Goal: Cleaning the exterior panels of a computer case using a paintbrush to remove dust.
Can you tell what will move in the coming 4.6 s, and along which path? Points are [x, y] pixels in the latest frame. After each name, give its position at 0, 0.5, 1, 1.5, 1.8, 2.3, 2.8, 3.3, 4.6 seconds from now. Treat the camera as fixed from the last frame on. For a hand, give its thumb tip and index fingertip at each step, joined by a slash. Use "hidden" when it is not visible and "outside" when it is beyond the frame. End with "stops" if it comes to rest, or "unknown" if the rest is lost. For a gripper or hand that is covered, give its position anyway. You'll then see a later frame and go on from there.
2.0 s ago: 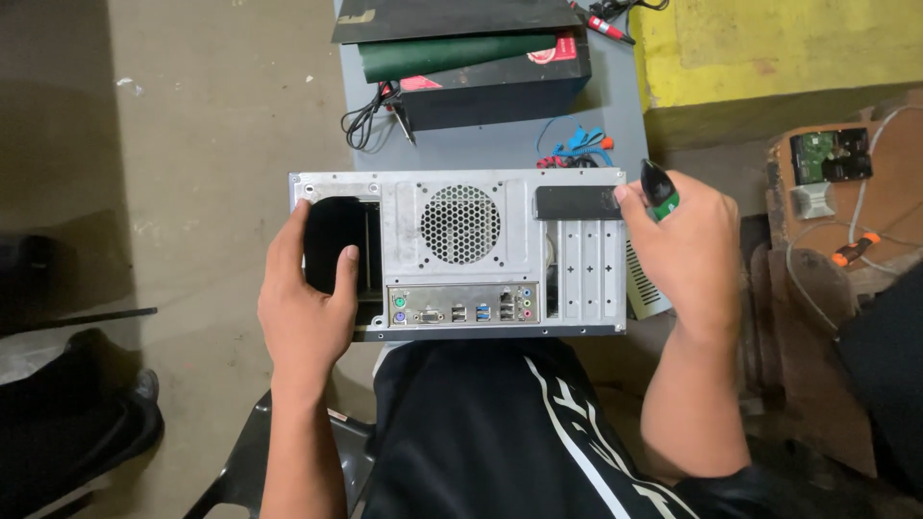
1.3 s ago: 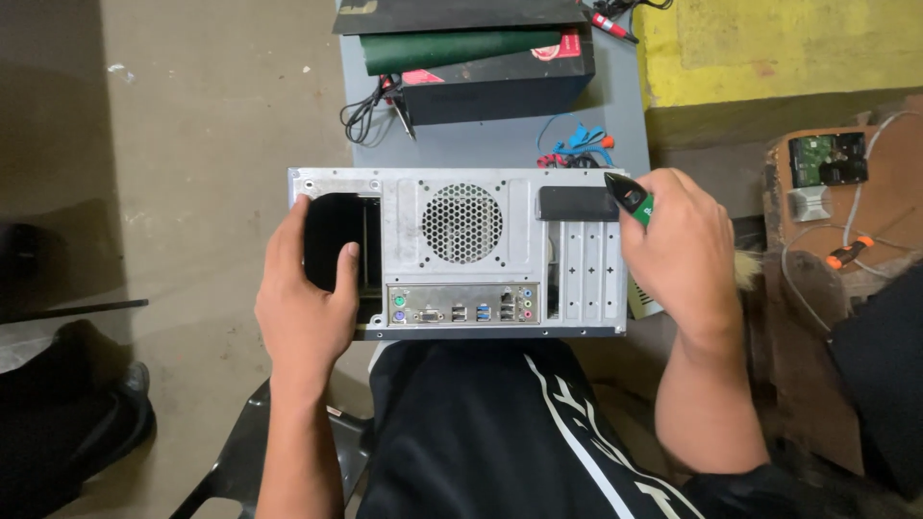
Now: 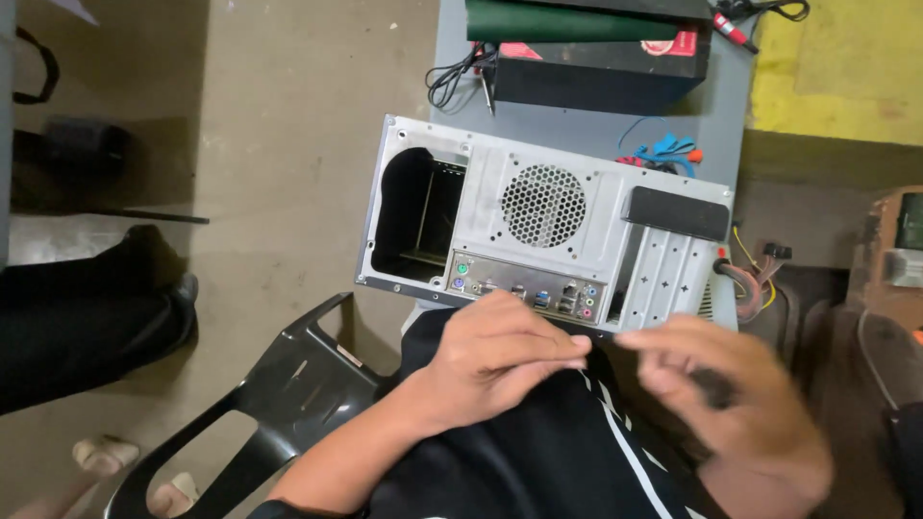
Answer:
green-handled paintbrush: [710, 386] [902, 224] [769, 169] [864, 186] outside [847, 254] [871, 259] [869, 314] [777, 358]
left hand: [571, 359]/[584, 351] [330, 286]/[354, 270] [309, 266]/[290, 241] [510, 315]/[493, 293] [539, 325]/[535, 293] [522, 322]/[513, 288] [523, 323]/[513, 283] [525, 324]/[514, 280] [617, 331]/[634, 300]
right hand: [650, 373]/[617, 346] outside [783, 158]/[789, 155] outside outside [916, 251]/outside outside outside [794, 320]/[760, 312]

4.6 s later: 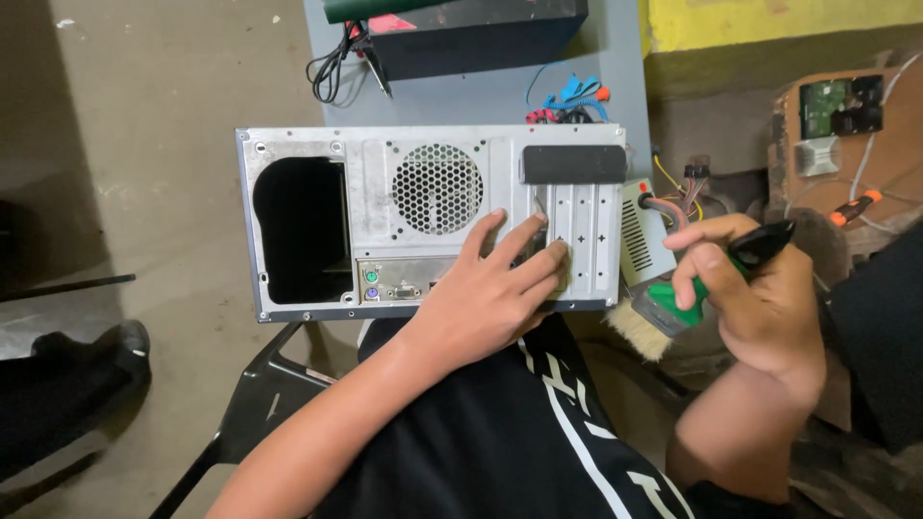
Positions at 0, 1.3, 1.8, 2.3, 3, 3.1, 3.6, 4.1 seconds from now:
green-handled paintbrush: [695, 288] [677, 241] [684, 227] [693, 245] [705, 241] [713, 234] [677, 210] [679, 188]
right hand: [701, 248]/[673, 246] [645, 276]/[582, 232] [641, 250]/[586, 227] [647, 260]/[584, 229] [656, 261]/[581, 223] [667, 289]/[614, 225] [644, 252]/[565, 226] [628, 251]/[559, 223]

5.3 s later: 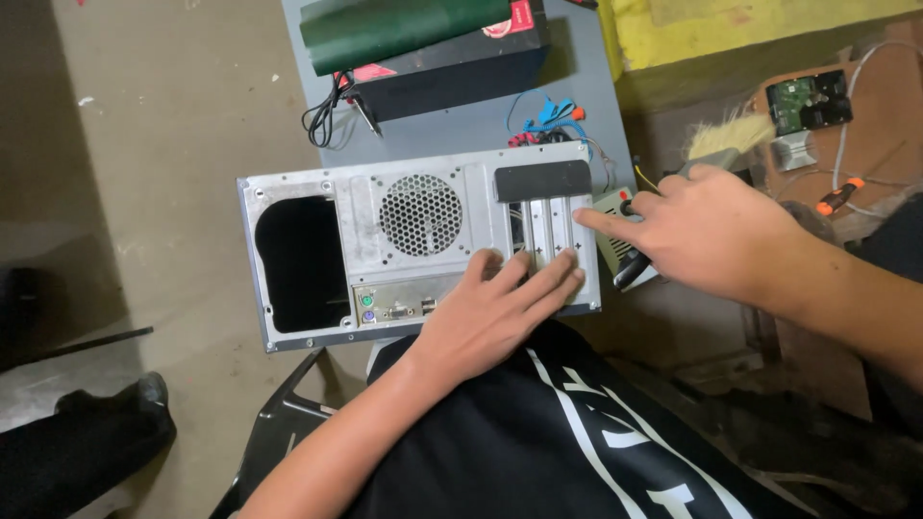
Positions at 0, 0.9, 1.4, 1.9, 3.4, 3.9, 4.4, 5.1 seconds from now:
green-handled paintbrush: [684, 192] [692, 177] [790, 184] [689, 222] [691, 209] [721, 250] [663, 240] [662, 211]
left hand: [535, 292]/[574, 269] [553, 282]/[578, 278] [416, 266]/[391, 223] [300, 246]/[231, 207] [299, 242]/[245, 200] [268, 246]/[241, 205] stops
right hand: [658, 234]/[581, 211] [663, 234]/[595, 206] [883, 160]/[821, 149] [739, 182]/[695, 211] [632, 205]/[612, 200] [653, 268]/[627, 265] [601, 252]/[582, 244] [604, 210]/[586, 205]

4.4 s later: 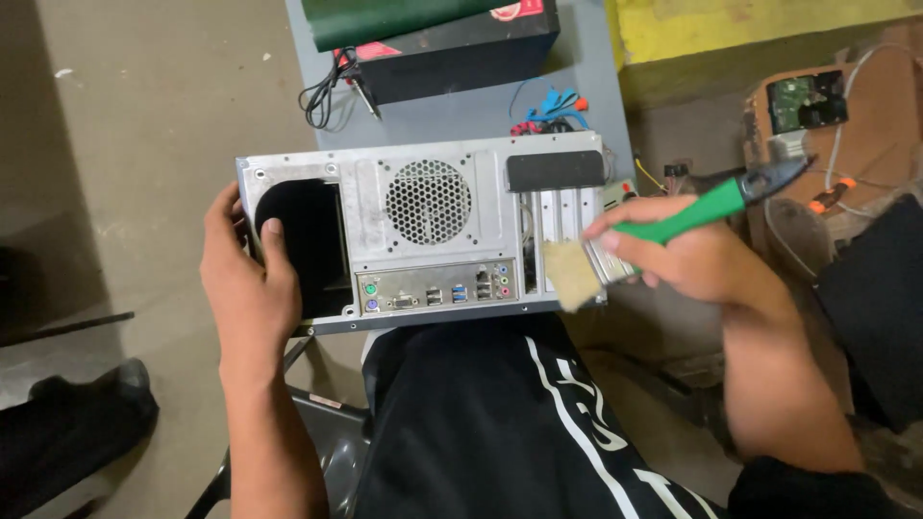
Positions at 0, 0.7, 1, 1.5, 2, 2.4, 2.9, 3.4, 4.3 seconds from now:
green-handled paintbrush: [671, 228] [671, 198] [767, 212] [650, 221] [659, 203] [644, 237] [643, 202] [616, 226] [722, 209]
right hand: [608, 238]/[588, 231] [613, 196]/[594, 192] [704, 233]/[673, 222] [584, 220]/[567, 216] [585, 212]/[566, 207] [596, 251]/[575, 240] [573, 208]/[556, 197] [556, 239]/[536, 231] [654, 199]/[636, 185]

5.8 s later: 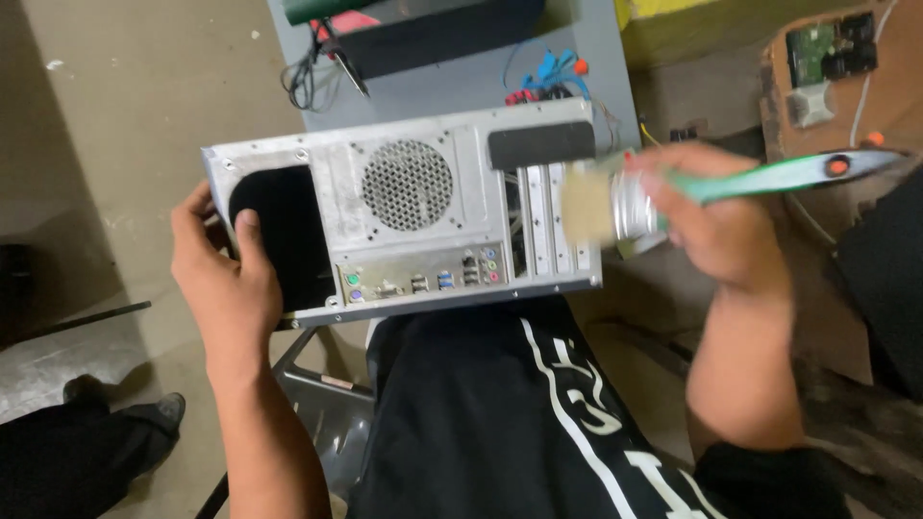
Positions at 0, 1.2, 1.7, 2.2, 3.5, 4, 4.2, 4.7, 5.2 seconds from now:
green-handled paintbrush: [707, 189] [711, 167] [687, 208] [641, 223] [656, 186] [561, 199] [560, 132] [481, 163] [475, 138]
right hand: [651, 189]/[628, 182] [657, 165]/[632, 163] [628, 224]/[606, 221] [582, 222]/[563, 216] [658, 181]/[591, 140] [526, 215]/[501, 187] [534, 142]/[541, 122] [461, 192]/[457, 162] [454, 165]/[455, 145]

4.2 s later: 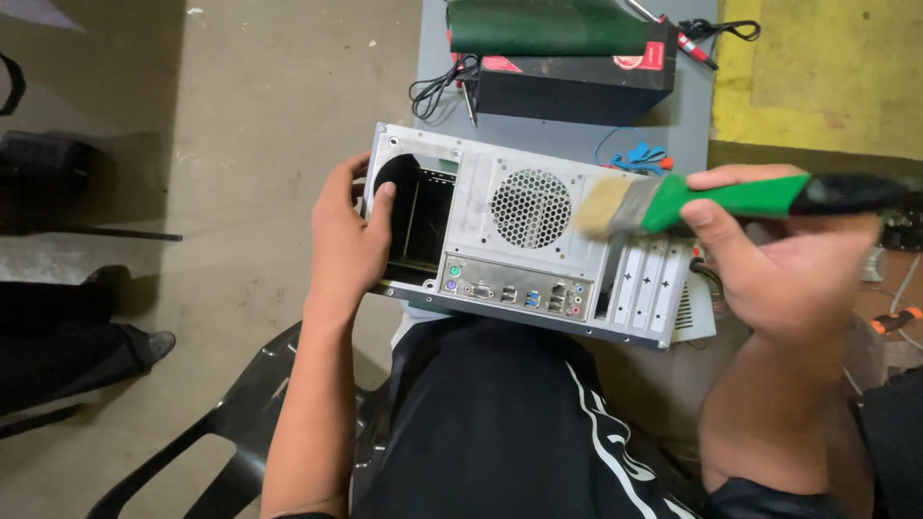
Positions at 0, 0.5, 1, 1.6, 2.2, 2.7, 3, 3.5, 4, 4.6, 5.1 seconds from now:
green-handled paintbrush: [707, 200] [632, 204] [631, 183] [644, 196] [651, 187] [630, 201] [663, 172] [566, 195] [577, 278] [495, 300] [453, 258]
left hand: [383, 187]/[377, 155] [382, 188]/[377, 157] [383, 188]/[376, 156] [382, 189]/[377, 157] [381, 188]/[377, 157] [382, 187]/[376, 156] [382, 187]/[376, 156] [377, 180]/[377, 156] [340, 205]/[373, 188] [331, 288]/[356, 238] [343, 289]/[351, 238]
right hand: [681, 201]/[691, 187] [605, 222]/[608, 197] [604, 198]/[608, 183] [623, 205]/[621, 184] [630, 199]/[611, 182] [591, 216]/[580, 202] [621, 187]/[611, 170] [523, 216]/[509, 203] [570, 279]/[548, 255] [502, 304]/[487, 286] [456, 262]/[442, 246]

